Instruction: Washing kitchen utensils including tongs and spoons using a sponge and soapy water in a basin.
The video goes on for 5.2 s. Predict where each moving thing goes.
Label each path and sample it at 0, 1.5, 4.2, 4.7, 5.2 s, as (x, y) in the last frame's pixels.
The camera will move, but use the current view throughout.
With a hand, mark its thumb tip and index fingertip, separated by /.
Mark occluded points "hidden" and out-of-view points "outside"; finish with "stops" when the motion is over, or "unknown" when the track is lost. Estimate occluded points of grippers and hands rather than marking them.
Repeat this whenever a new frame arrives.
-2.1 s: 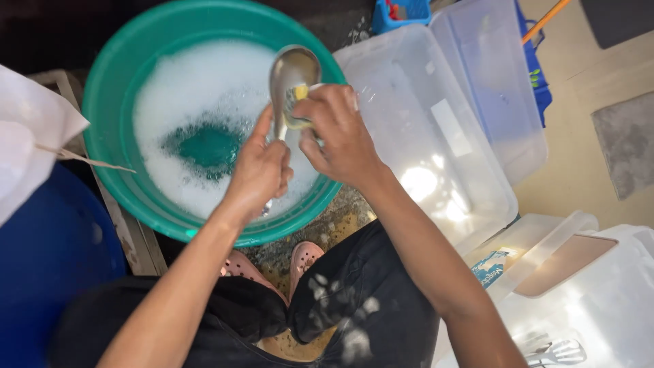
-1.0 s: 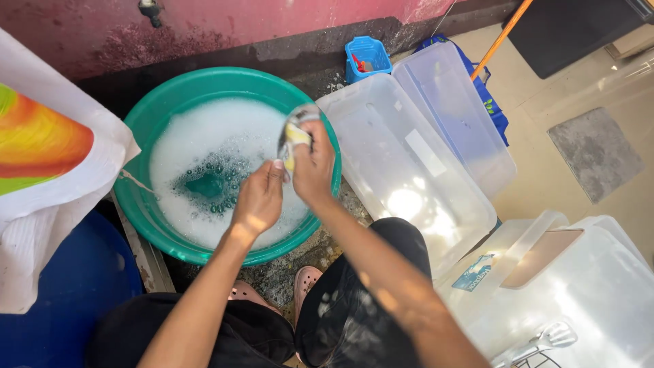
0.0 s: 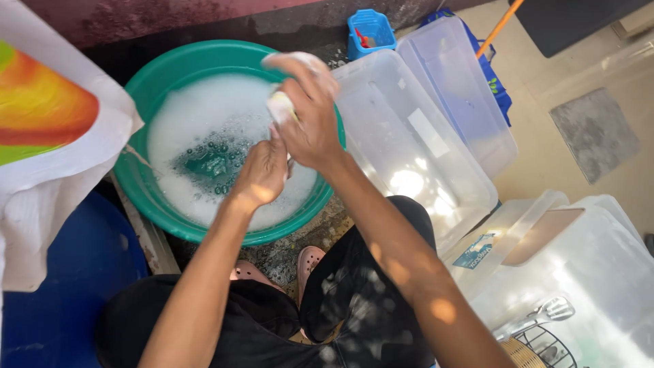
yellow and green sponge: (280, 105) (258, 205) outside outside (357, 114)
large steel serving spoon: (281, 131) (263, 159) outside outside hidden
left hand: (280, 135)/(297, 167) (264, 114)/(251, 110) unknown
right hand: (275, 103)/(288, 98) (265, 172)/(251, 180) outside outside (351, 115)/(359, 109)

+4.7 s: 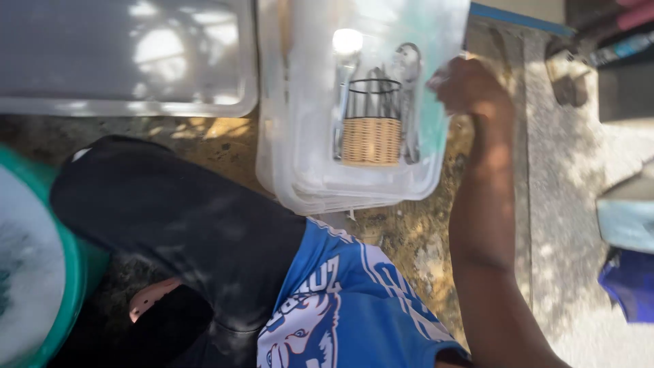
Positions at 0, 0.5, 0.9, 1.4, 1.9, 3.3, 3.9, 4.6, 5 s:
yellow and green sponge: (437, 82) outside outside outside outside outside outside outside outside
right hand: (429, 86)/(437, 82) outside outside outside outside outside outside outside outside

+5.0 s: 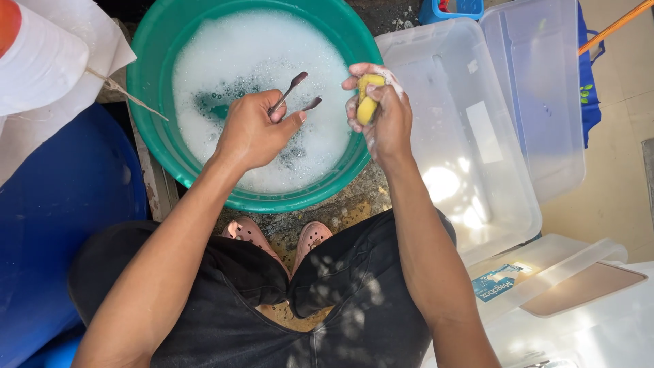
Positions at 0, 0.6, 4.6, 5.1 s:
yellow and green sponge: (369, 98) (333, 90) hidden (237, 134)
small steel tongs: (289, 103) (312, 125) hidden hidden
left hand: (302, 118)/(271, 129) (310, 132)/(298, 137) unknown
right hand: (370, 90)/(355, 74) (312, 96)/(315, 98) (176, 135)/(187, 139) (223, 142)/(225, 136)

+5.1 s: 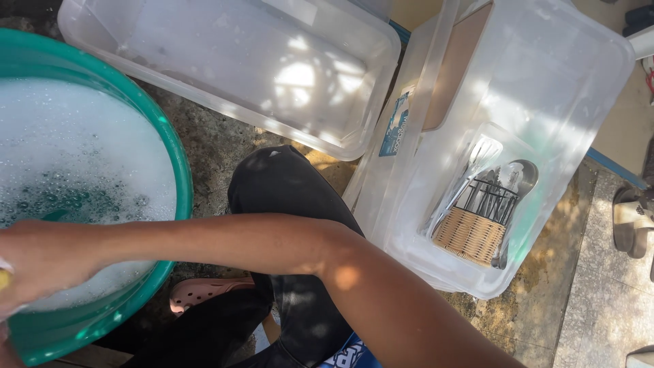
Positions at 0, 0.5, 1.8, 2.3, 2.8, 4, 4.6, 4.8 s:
yellow and green sponge: (5, 278) (14, 272) hidden (579, 147) hidden (31, 257) (22, 246) (34, 204)

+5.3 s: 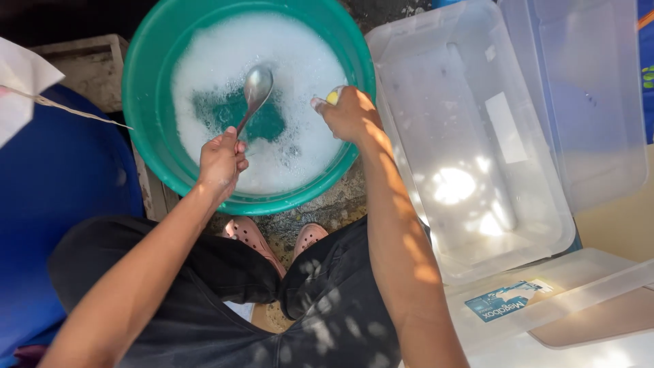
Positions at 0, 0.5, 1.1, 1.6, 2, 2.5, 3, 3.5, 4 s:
yellow and green sponge: (334, 97) (310, 105) (301, 113) (300, 107) (264, 124) (231, 130) (223, 143) (223, 64) (187, 130)
steel serving spoon with thin handle: (246, 116) (288, 101) (260, 132) (255, 149) (242, 137) (231, 133) (225, 143) (209, 121) hidden
left hand: (233, 130)/(239, 145) (259, 129)/(258, 160) (274, 134)/(278, 127) (270, 153)/(275, 132) (251, 149)/(261, 128) (243, 137)/(248, 124) (237, 151)/(243, 128) (221, 135)/(229, 116) (235, 112)/(269, 107)
right hand: (312, 103)/(333, 115) (282, 90)/(280, 99) (313, 108)/(315, 97) (296, 133)/(290, 122) (274, 130)/(246, 116) (243, 131)/(213, 111) (238, 155)/(219, 141) (207, 87)/(189, 61) (187, 136)/(192, 113)

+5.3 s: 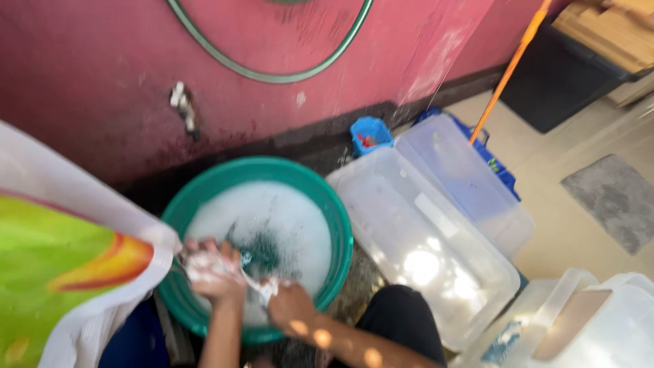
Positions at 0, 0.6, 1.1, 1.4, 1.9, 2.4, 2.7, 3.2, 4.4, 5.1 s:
yellow and green sponge: (268, 291) (298, 294) (378, 233) outside outside (312, 259) (291, 275) (301, 273) (306, 257) (311, 270)
steel serving spoon with thin handle: (237, 274) (244, 273) (370, 235) outside outside hidden hidden hidden hidden hidden
left hand: (187, 255)/(194, 242) (185, 236)/(215, 225) (286, 262)/(289, 247) (271, 303)/(262, 291) (263, 306)/(257, 303) (237, 287)/(216, 272) (236, 274)/(223, 280) (264, 261)/(253, 262) (302, 258)/(295, 253) (306, 257)/(299, 259)
right hand: (266, 305)/(259, 286) (276, 289)/(275, 295) (370, 241)/(373, 238) outside outside (313, 269)/(316, 254) (297, 290)/(296, 280) (304, 280)/(304, 273) (315, 265)/(311, 258) (318, 277)/(315, 268)

